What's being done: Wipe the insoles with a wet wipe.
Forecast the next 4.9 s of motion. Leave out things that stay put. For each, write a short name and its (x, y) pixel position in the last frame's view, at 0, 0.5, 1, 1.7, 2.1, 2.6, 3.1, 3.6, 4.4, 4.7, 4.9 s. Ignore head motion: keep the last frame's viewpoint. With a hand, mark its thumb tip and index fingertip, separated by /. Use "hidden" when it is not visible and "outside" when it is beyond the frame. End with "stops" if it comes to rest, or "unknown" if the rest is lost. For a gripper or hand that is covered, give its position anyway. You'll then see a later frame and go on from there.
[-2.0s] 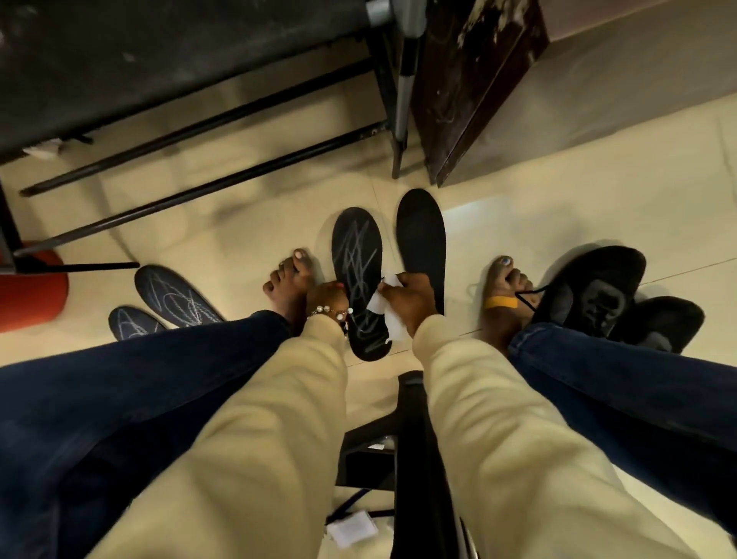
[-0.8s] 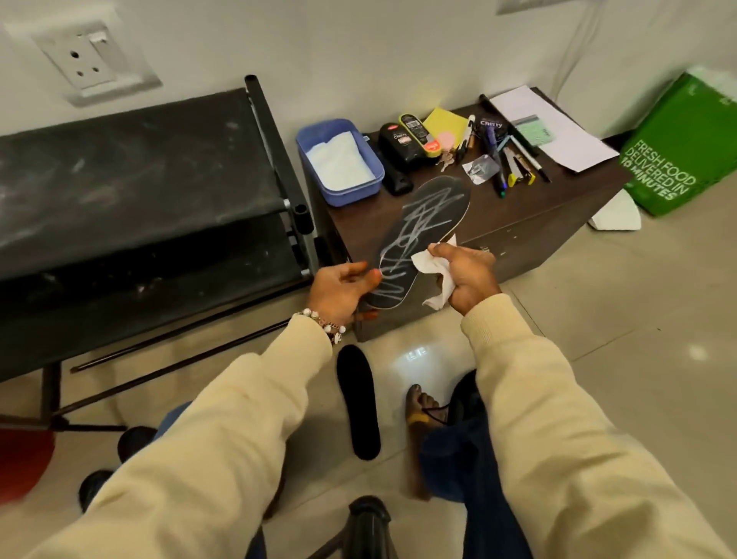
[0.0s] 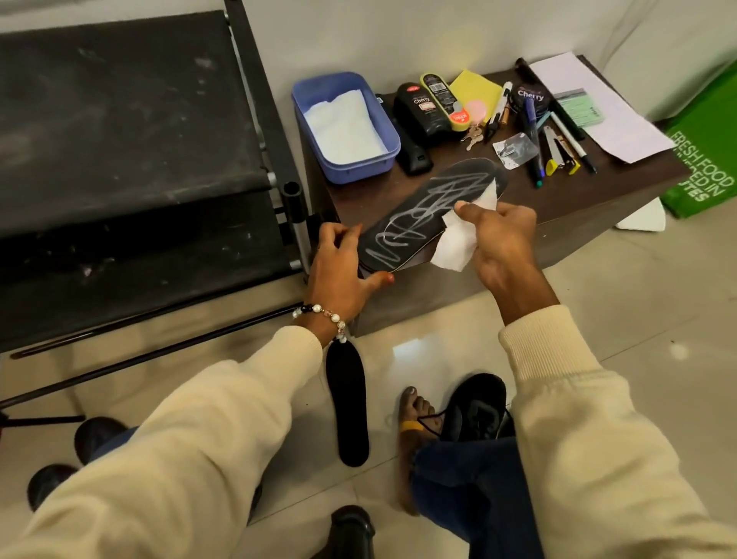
white wet wipe: (459, 235) (401, 277) (410, 272) (394, 256) (383, 262) (366, 260) (367, 256) (402, 268) (390, 251) (402, 267) (381, 240)
left hand: (393, 271)/(357, 219) (388, 262)/(364, 226) (391, 261)/(364, 228) (388, 263)/(359, 229) (389, 265)/(362, 234) (377, 268)/(361, 242) (385, 266)/(361, 236) (391, 266)/(361, 232) (384, 255)/(364, 231) stops
right hand: (454, 207)/(462, 205) (405, 264)/(388, 260) (404, 256)/(398, 260) (402, 248)/(396, 237) (388, 262)/(386, 257) (375, 264)/(370, 256) (370, 248)/(364, 243) (404, 251)/(389, 247) (375, 246)/(373, 239) (380, 242)/(376, 233) (370, 238)/(369, 222)

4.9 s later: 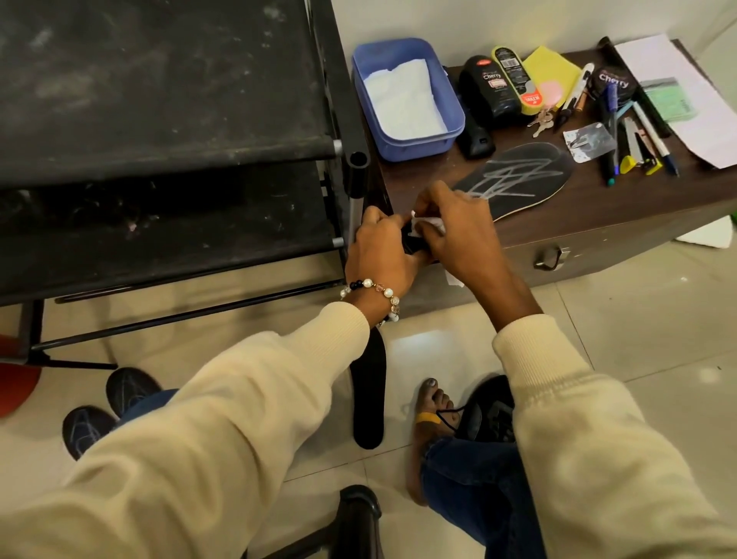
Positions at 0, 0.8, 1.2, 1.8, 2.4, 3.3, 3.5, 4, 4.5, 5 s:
black insole with white scribbles: (488, 190) (487, 188) (489, 188) (487, 181) (493, 183) (497, 176) (495, 180) (489, 178) (486, 195) (481, 195)
white wet wipe: (431, 226) (443, 234) (456, 248) (468, 235) (457, 239) (453, 211) (448, 226) (474, 238) (492, 231) (487, 229)
right hand: (420, 223)/(420, 206) (427, 232)/(428, 215) (432, 239)/(435, 222) (463, 231)/(462, 215) (442, 228)/(444, 215) (455, 202)/(454, 189) (432, 220)/(429, 205) (455, 227)/(457, 214) (485, 223)/(487, 210) (486, 215)/(485, 204)

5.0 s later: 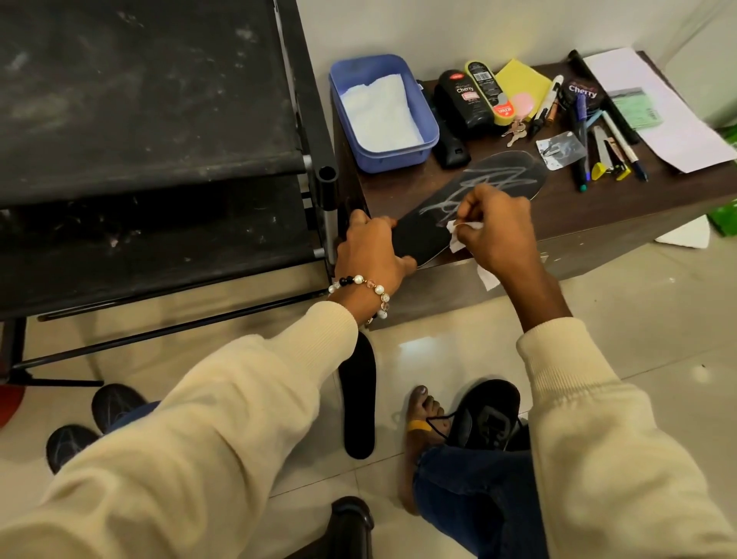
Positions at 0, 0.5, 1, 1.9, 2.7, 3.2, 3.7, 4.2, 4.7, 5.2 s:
black insole with white scribbles: (456, 203) (475, 186) (471, 187) (472, 185) (464, 206) (461, 200) (462, 199) (460, 197) (463, 183) (459, 189)
white wet wipe: (463, 236) (445, 230) (428, 229) (419, 225) (492, 223) (455, 233) (425, 224) (411, 223) (428, 208) (432, 215)
left hand: (414, 256)/(393, 217) (414, 257)/(392, 221) (414, 255)/(392, 225) (413, 255)/(391, 223) (442, 251)/(402, 225) (435, 259)/(408, 213) (429, 260)/(403, 218) stops
right hand: (462, 222)/(460, 212) (444, 220)/(442, 208) (423, 220)/(420, 206) (413, 222)/(411, 208) (496, 203)/(498, 190) (447, 233)/(442, 213) (430, 240)/(424, 223) (424, 244)/(419, 231) (439, 214)/(433, 203) (442, 219)/(431, 209)

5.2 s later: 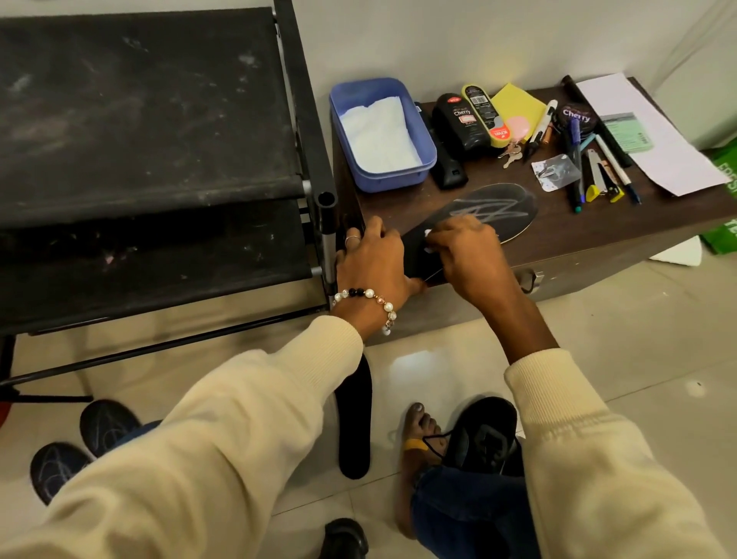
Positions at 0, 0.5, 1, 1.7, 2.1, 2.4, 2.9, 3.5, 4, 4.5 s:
black insole with white scribbles: (455, 211) (452, 225) (452, 233) (447, 219) (442, 223) (441, 230) (489, 221) (434, 250) (444, 242) (447, 239)
white wet wipe: (428, 235) (428, 249) (504, 250) (430, 246) (424, 247) (445, 239) (421, 235) (433, 234) (464, 247) (472, 253)
left hand: (424, 284)/(394, 240) (425, 284)/(393, 240) (440, 282)/(404, 233) (426, 290)/(406, 239) (426, 291)/(405, 243) (425, 290)/(403, 243) (426, 290)/(404, 246) (425, 291)/(404, 244) (428, 292)/(404, 241) (431, 292)/(404, 240)
right hand: (438, 240)/(428, 230) (442, 248)/(428, 238) (510, 212)/(504, 219) (447, 246)/(433, 226) (440, 243)/(429, 226) (462, 238)/(455, 221) (435, 237)/(432, 227) (451, 231)/(437, 212) (483, 245)/(471, 230) (485, 250)/(476, 235)

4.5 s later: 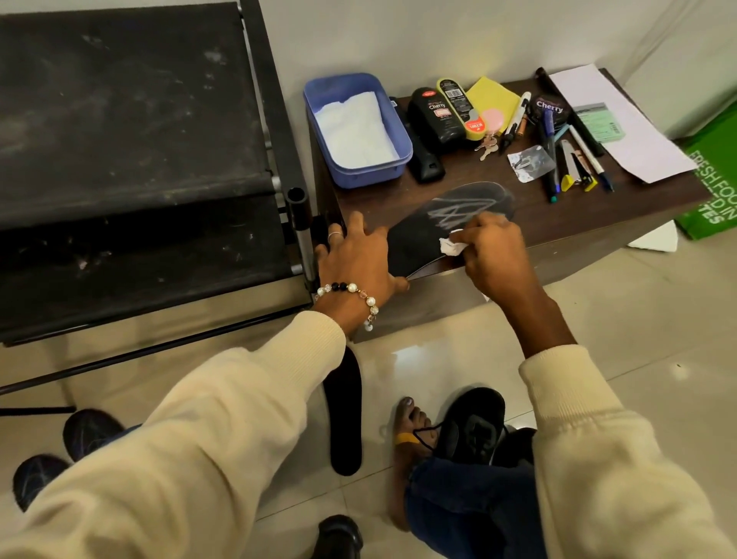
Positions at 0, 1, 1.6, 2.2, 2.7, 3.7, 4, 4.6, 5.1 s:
black insole with white scribbles: (426, 233) (418, 234) (415, 237) (405, 248) (403, 254) (418, 241) stops
white wet wipe: (451, 246) (432, 251) (432, 240) (413, 235) (401, 232) (442, 228) (440, 244) (456, 248) (449, 252)
right hand: (463, 242)/(455, 228) (444, 246)/(430, 233) (447, 230)/(437, 216) (422, 227)/(418, 216) (407, 221)/(400, 210) (457, 228)/(447, 210) (455, 241)/(440, 224) (470, 243)/(462, 225) (464, 246)/(451, 231)

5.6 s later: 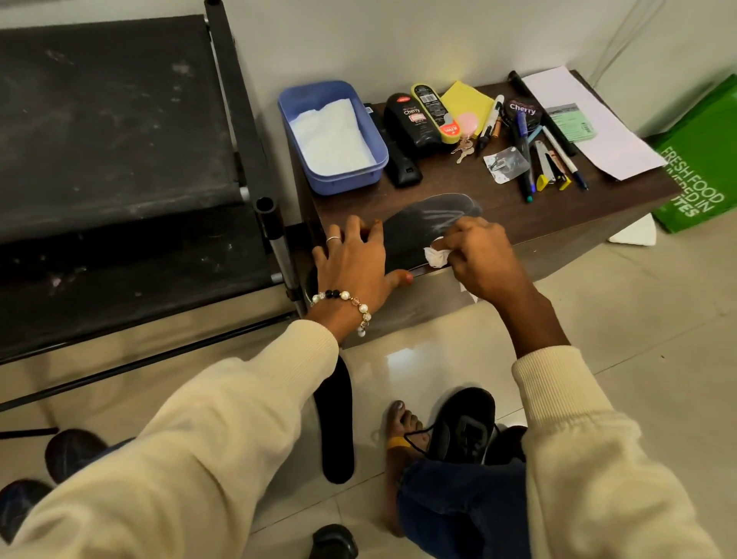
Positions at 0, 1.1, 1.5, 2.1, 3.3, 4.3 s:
white wet wipe: (436, 256) (433, 232) (428, 225) (401, 223) (419, 238) (476, 239)
right hand: (450, 246)/(435, 233) (443, 229)/(442, 210) (439, 223)/(435, 207) (414, 212)/(400, 196) (431, 237)/(420, 215) (479, 240)/(480, 223)

